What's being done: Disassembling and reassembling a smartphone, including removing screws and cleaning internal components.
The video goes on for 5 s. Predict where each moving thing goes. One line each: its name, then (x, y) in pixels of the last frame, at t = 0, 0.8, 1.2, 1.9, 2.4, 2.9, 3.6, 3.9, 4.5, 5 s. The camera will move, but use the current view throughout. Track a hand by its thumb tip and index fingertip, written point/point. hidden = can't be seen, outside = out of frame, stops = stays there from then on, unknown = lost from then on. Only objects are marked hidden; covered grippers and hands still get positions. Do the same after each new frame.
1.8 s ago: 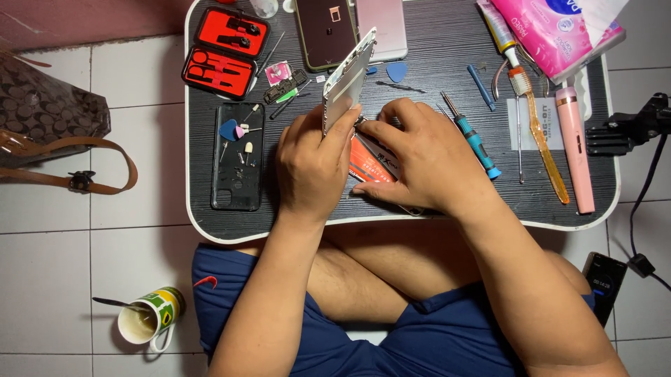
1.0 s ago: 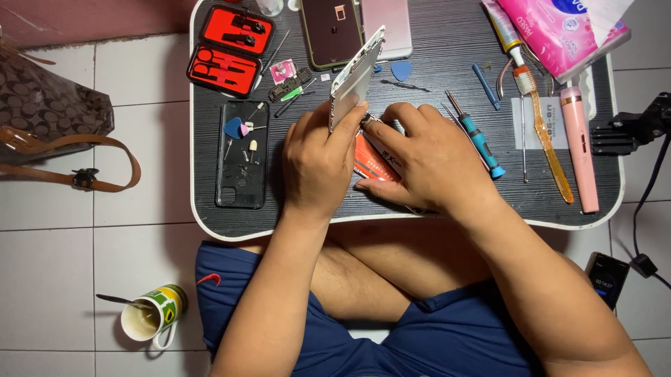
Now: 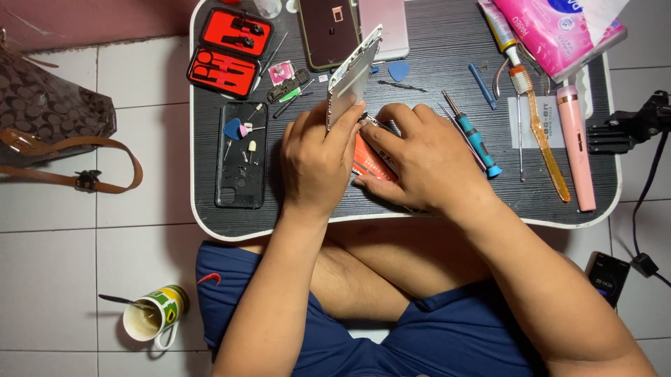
right hand: (361, 173)/(367, 127) (361, 183)/(385, 110) (362, 180)/(371, 120) (362, 174)/(369, 126) (363, 167)/(375, 126) (360, 170)/(373, 120) (367, 168)/(373, 118) (367, 167)/(373, 114) (366, 170)/(377, 101) (367, 171)/(374, 100)

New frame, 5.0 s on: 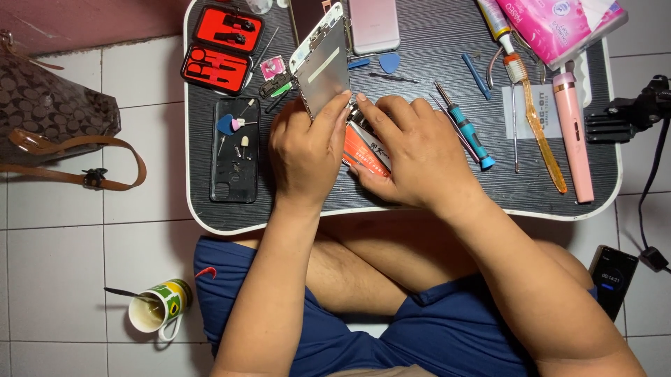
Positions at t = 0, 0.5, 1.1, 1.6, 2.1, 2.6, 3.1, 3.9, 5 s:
left hand: (345, 110)/(345, 91) (341, 111)/(342, 90) (346, 115)/(343, 87) (345, 115)/(340, 87) (344, 116)/(339, 88) (342, 118)/(340, 90) (344, 116)/(341, 89) (345, 118)/(347, 100) (344, 116)/(349, 108)
right hand: (358, 166)/(362, 95) (358, 165)/(362, 108) (360, 162)/(364, 108) (361, 160)/(368, 108) (361, 161)/(361, 118) (359, 153)/(360, 117) (361, 162)/(357, 113) (361, 157)/(364, 113) (355, 157)/(357, 120)

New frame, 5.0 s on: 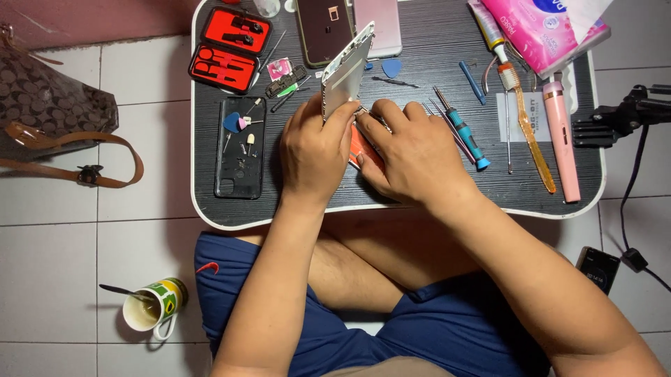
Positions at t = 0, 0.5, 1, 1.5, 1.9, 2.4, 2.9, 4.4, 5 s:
white smartphone with liftable screen: (353, 117) (354, 110) (354, 110) (352, 110) (351, 110) (350, 109) (360, 116) (368, 132) (370, 134)
left hand: (353, 109)/(358, 102) (353, 109)/(358, 98) (351, 111)/(358, 100) (353, 109)/(358, 101) (354, 110)/(358, 107) (351, 113)/(358, 109) (348, 116)/(358, 115) stops
right hand: (361, 150)/(363, 114) (362, 155)/(366, 112) (362, 144)/(366, 113) (365, 145)/(364, 108) (367, 147)/(364, 110) (371, 145)/(367, 108) (387, 140)/(383, 101) (381, 144)/(372, 116) (374, 146)/(370, 115)

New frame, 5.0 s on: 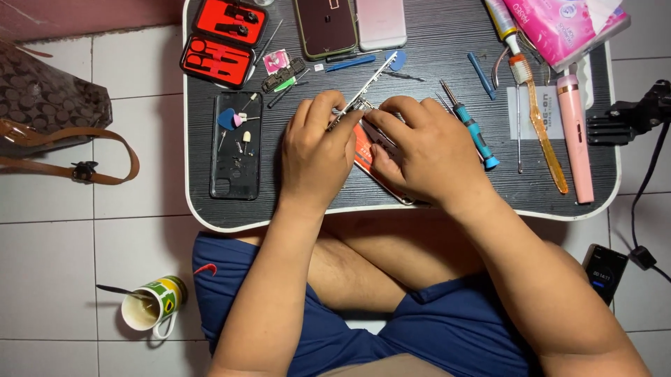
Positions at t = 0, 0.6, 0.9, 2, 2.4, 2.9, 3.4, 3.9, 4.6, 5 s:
white smartphone with liftable screen: (369, 133) (374, 132) (391, 144) (367, 147) (369, 144) (355, 140) (301, 151) (303, 154) (310, 167) (321, 186)
orange toothbrush: (539, 124) (539, 124) (539, 124) (539, 124) (539, 124) (539, 124) (539, 124) (539, 124) (551, 98) (557, 99)
left hand: (348, 116)/(358, 116) (356, 119)/(355, 106) (365, 141)/(351, 107) (318, 154)/(329, 119) (321, 153)/(331, 117) (273, 121)/(303, 73) (228, 156)/(276, 81) (226, 165)/(281, 85) (236, 161)/(297, 84) (242, 186)/(318, 93)
right hand: (374, 145)/(370, 112) (392, 142)/(380, 106) (352, 189)/(362, 96) (389, 190)/(387, 146) (382, 192)/(391, 146) (372, 195)/(385, 137) (313, 201)/(308, 144) (317, 206)/(305, 153) (572, 123)/(587, 110) (571, 133)/(584, 112)

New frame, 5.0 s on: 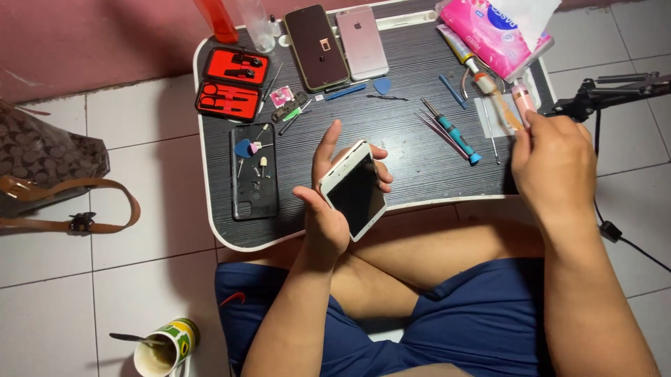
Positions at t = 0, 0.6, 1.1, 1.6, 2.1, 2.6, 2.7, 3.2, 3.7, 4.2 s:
white smartphone with liftable screen: (353, 192) (353, 203) (359, 195) (351, 196) (346, 197) (325, 186) (324, 186) (307, 177) (312, 168) (330, 168)
orange toothbrush: (506, 113) (389, 151) (398, 141) (419, 137) (425, 143) (393, 179) (394, 182) (414, 211) (407, 226) (358, 224)
left hand: (294, 197)/(338, 122) (293, 159)/(340, 110) (307, 150)/(344, 105) (301, 152)/(333, 105) (280, 161)/(343, 112) (269, 145)/(297, 113) (268, 146)/(295, 115) (243, 169)/(266, 131) (233, 191)/(250, 147) (255, 191)/(264, 148)
right hand: (524, 135)/(529, 119) (403, 155)/(405, 145) (411, 147)/(411, 136) (434, 138)/(435, 132) (437, 150)/(437, 142) (401, 187)/(399, 176) (404, 190)/(403, 181) (423, 228)/(420, 209) (416, 242)/(416, 226) (376, 238)/(368, 216)

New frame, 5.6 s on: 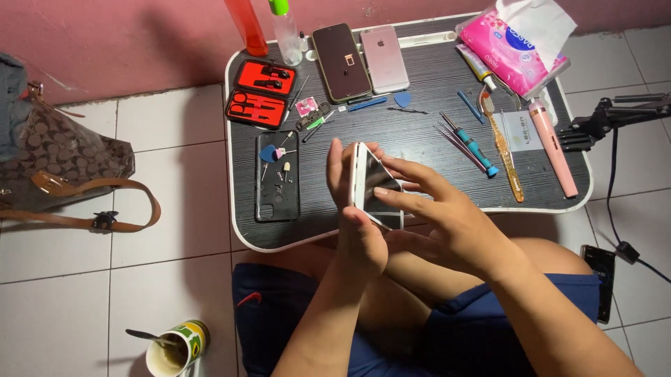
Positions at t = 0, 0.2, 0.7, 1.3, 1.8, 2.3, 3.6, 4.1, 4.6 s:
white smartphone with liftable screen: (375, 188) (374, 187) (381, 188) (370, 179) (357, 184) (385, 163) (411, 158) (407, 157) (413, 148)
left hand: (348, 217)/(338, 145) (352, 220)/(353, 141) (356, 214)/(358, 142) (336, 203)/(348, 135) (301, 172)/(310, 139) (351, 158)/(362, 145) (400, 154)/(404, 150) (400, 153)/(402, 150) (382, 154)/(385, 140)
right hand: (393, 248)/(377, 198) (399, 238)/(379, 197) (401, 244)/(381, 200) (388, 226)/(365, 191) (387, 184)/(393, 138) (418, 164)/(411, 155) (412, 164)/(407, 156) (412, 159)/(407, 155) (422, 157)/(421, 143)

